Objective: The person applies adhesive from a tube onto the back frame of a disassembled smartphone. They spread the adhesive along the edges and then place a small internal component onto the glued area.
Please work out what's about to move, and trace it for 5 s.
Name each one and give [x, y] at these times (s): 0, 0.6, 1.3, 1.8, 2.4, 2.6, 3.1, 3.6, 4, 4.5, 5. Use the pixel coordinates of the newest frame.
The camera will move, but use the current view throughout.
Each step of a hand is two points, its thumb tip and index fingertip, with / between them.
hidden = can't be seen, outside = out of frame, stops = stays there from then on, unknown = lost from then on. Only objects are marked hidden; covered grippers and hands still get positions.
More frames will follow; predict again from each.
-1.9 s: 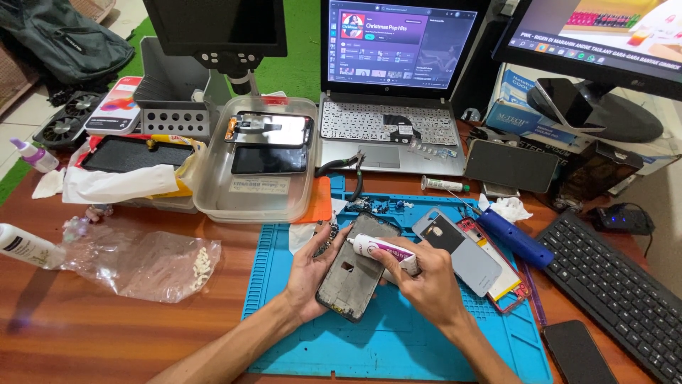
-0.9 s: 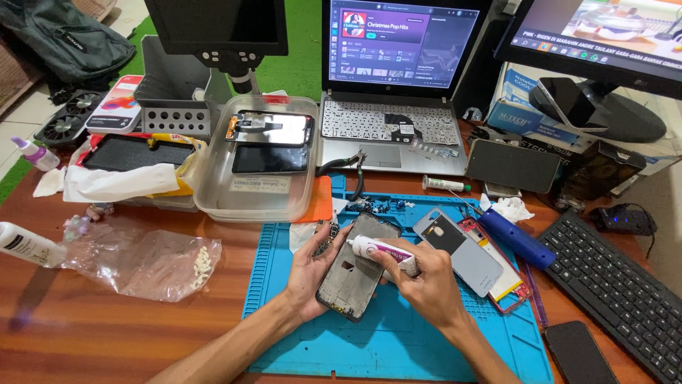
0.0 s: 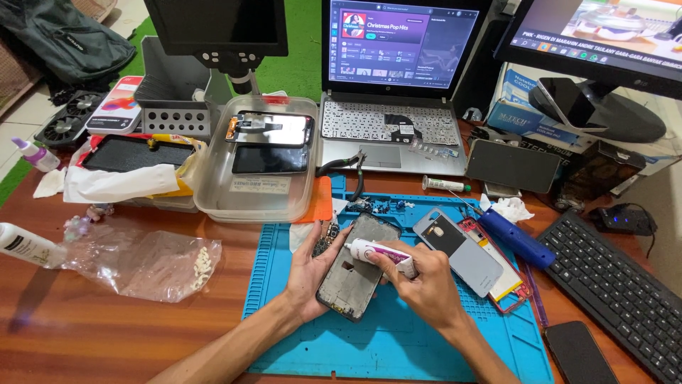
white and purple adhesive tube: [382, 255] [380, 256] [380, 257] [378, 260] [376, 264] [375, 265] [373, 267] [372, 267] [372, 269] stops
right hand: [374, 264]/[374, 244] [372, 266]/[372, 246] [372, 266]/[372, 246] [371, 268]/[372, 246] [368, 271]/[367, 254] [367, 273]/[366, 256] [364, 274]/[364, 258] [363, 277]/[363, 257] [363, 278]/[362, 259] [362, 280]/[360, 261] [360, 283]/[358, 264]

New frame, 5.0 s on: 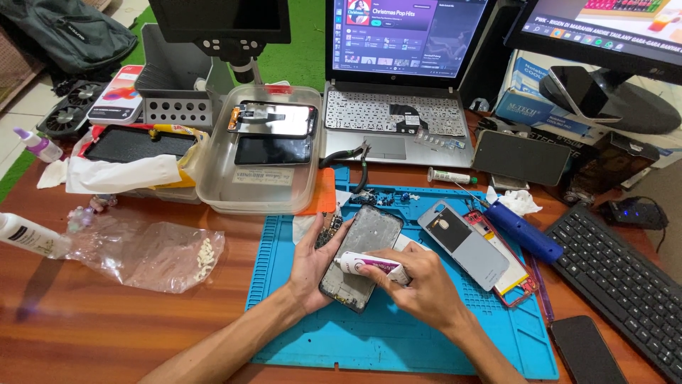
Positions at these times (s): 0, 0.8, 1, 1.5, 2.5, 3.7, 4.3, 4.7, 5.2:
white and purple adhesive tube: [373, 266] [371, 269] [369, 271] [369, 272] [365, 278] [365, 276] [442, 223] stops
left hand: [319, 214]/[365, 218] [320, 212]/[363, 216] [320, 213]/[363, 217] [320, 212]/[365, 217] [320, 213]/[362, 216] [318, 213]/[362, 217] [324, 215]/[360, 212] [344, 224]/[374, 216] [347, 238]/[353, 203]
right hand: [363, 276]/[361, 257] [362, 279]/[359, 257] [362, 282]/[359, 259] [358, 282]/[356, 262] [355, 287]/[354, 270] [356, 286]/[354, 266] [449, 222]/[464, 227] [452, 220]/[465, 228] [454, 218]/[469, 225]

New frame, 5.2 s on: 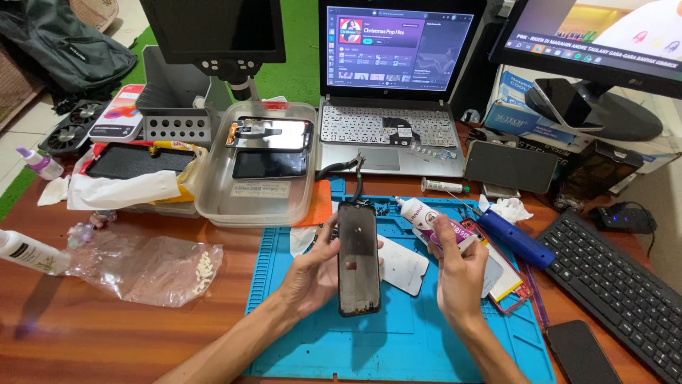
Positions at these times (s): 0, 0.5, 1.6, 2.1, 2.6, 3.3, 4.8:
gray smartphone frame: [358, 259] [357, 243] [369, 232] [370, 251] [351, 259] [341, 265] [372, 281]
white and purple adhesive tube: [436, 226] [437, 220] [450, 216] [441, 217] [422, 224] [432, 220] [395, 243]
left hand: [340, 245]/[345, 212] [343, 252]/[350, 207] [309, 216]/[353, 219] [321, 221]/[359, 232] [338, 228]/[361, 231] [331, 229]/[363, 233] [344, 234]/[386, 241]
right hand: [443, 224]/[458, 230] [452, 215]/[432, 215] [474, 209]/[436, 198] [467, 208]/[426, 198] [441, 214]/[407, 208] [449, 213]/[425, 217] [385, 242]/[390, 244]

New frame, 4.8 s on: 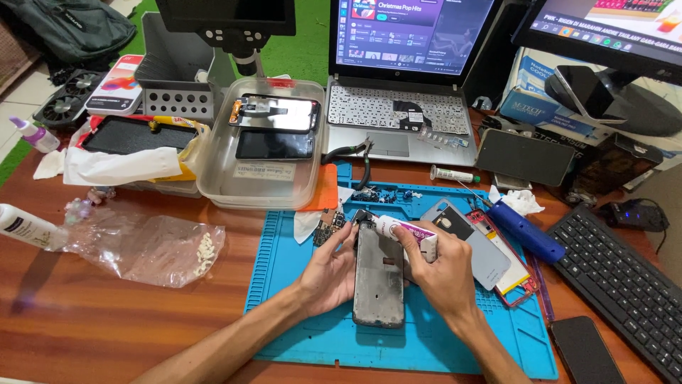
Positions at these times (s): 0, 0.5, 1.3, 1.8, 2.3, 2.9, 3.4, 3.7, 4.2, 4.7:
gray smartphone frame: [379, 273] [378, 270] [376, 270] [362, 243] [369, 225] [393, 270] [396, 280] stops
white and purple adhesive tube: [406, 235] [416, 230] [419, 228] [407, 235] [413, 235] [408, 239] [406, 243] stops
left hand: [353, 224]/[396, 232] [345, 218]/[393, 229] [340, 216]/[380, 216] [317, 209]/[344, 193] [305, 198]/[328, 196] [331, 212]/[365, 226] [336, 215]/[372, 232] stops
right hand: [396, 234]/[400, 236] [407, 232]/[408, 229] [411, 226]/[411, 225] [413, 226]/[393, 235] [413, 224]/[398, 237] [397, 238]/[398, 231] [396, 240]/[397, 237] [395, 240]/[398, 239] stops

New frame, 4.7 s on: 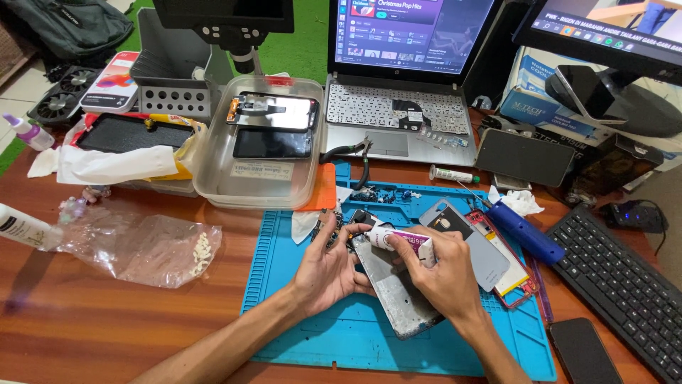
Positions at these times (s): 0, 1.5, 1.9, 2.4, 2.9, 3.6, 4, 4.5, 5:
left hand: [334, 215]/[372, 231] [335, 215]/[373, 232] [335, 215]/[372, 232] [336, 216]/[374, 232] [337, 216]/[373, 234] [336, 216]/[374, 234] [346, 225]/[375, 232] [381, 276]/[378, 233] [380, 276]/[377, 234]

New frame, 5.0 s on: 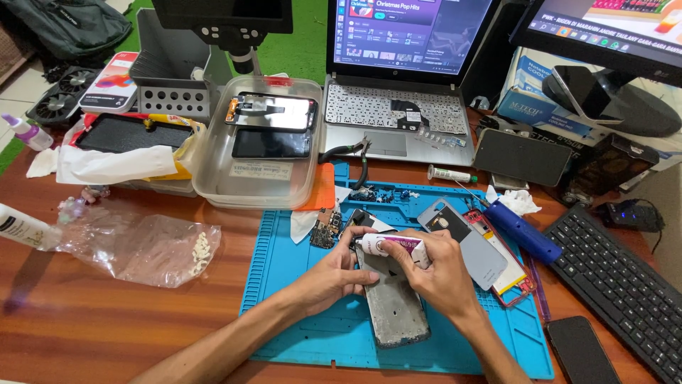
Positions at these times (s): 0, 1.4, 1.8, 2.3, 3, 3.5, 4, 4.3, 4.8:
gray smartphone frame: [391, 289] [391, 292] [390, 292] [366, 277] [358, 273] [359, 275] [356, 273] [355, 275] [360, 283]
white and purple adhesive tube: [393, 247] [395, 248] [399, 246] [429, 221] [413, 226] [404, 243] [432, 228] [416, 242] [405, 240]
left hand: [378, 276]/[376, 234] [379, 276]/[376, 234] [377, 276]/[374, 233] [370, 256]/[371, 231] [339, 217]/[383, 228] [334, 220]/[373, 223] [328, 213]/[376, 221] [331, 215]/[377, 225] [337, 219]/[379, 228]
right hand: [385, 250]/[385, 241] [385, 251]/[385, 240] [390, 245]/[390, 247] [431, 216]/[429, 245] [413, 225]/[403, 221] [400, 248]/[411, 244] [450, 222]/[425, 216] [418, 243]/[424, 240] [406, 249]/[405, 228]

